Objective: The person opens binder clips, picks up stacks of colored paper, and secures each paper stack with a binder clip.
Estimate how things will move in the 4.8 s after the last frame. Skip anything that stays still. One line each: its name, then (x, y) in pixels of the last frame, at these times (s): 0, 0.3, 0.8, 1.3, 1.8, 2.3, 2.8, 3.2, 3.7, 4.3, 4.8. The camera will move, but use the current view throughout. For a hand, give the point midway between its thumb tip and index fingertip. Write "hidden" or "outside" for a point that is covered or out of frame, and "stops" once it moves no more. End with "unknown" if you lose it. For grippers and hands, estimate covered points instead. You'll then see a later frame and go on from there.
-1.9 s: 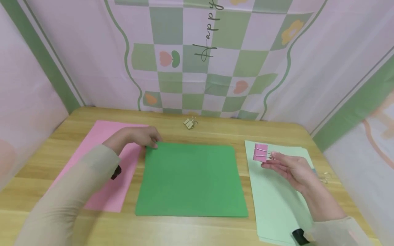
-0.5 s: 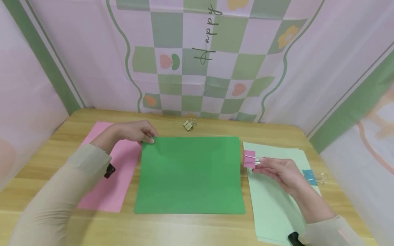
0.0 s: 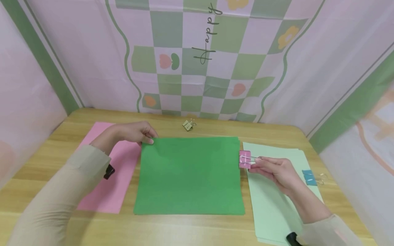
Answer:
pink binder clip: (245, 159) (243, 159) (242, 159) (241, 159) (241, 158) (241, 159) (237, 164) (233, 166) stops
right hand: (262, 160) (262, 160) (258, 161) (258, 161) (260, 157) (259, 157) (253, 163) (248, 166) (248, 166) (249, 165) (254, 159)

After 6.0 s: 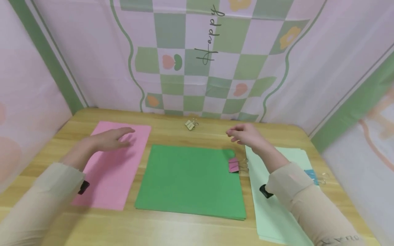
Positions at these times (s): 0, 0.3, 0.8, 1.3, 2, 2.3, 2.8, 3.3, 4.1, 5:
yellow binder clip: (190, 125) (190, 125) (190, 125) (190, 125) (190, 125) (190, 125) (189, 125) (187, 126) (190, 126) (199, 121)
left hand: (143, 137) (140, 147) (138, 151) stops
right hand: (235, 132) (228, 129) (218, 124) (214, 123) (208, 121) (206, 120) (201, 118) (200, 120) (203, 121) (210, 124)

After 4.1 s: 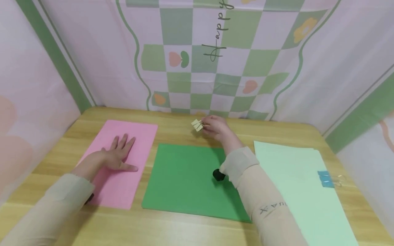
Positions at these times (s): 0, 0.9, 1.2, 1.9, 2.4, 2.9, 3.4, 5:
yellow binder clip: (197, 125) (207, 120) (211, 116) stops
right hand: (210, 120) (218, 123) (220, 120) (220, 120) (219, 120) (221, 120) (221, 121) (219, 123)

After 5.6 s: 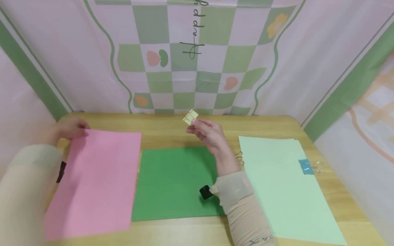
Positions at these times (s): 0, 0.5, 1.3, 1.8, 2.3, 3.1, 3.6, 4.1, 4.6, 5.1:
yellow binder clip: (190, 118) (190, 119) (181, 123) (166, 130) (157, 130) (144, 134) (138, 140) (131, 142) (130, 139) (132, 143)
pink paper stack: (98, 180) (93, 179) (90, 172) (91, 167) (92, 165) (94, 166) (90, 167) (83, 172) (89, 170) (92, 174)
left hand: (96, 133) (87, 124) (81, 114) (79, 109) (76, 107) (77, 109) (73, 109) (66, 114) (70, 116) (80, 121)
right hand: (200, 121) (200, 122) (192, 127) (177, 133) (168, 132) (156, 137) (151, 141) (144, 143) stops

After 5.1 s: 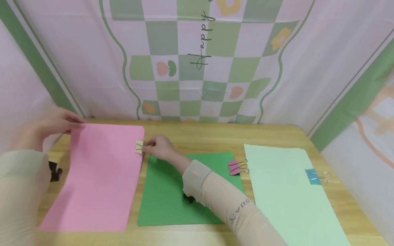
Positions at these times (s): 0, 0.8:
left hand: (93, 125) (101, 130)

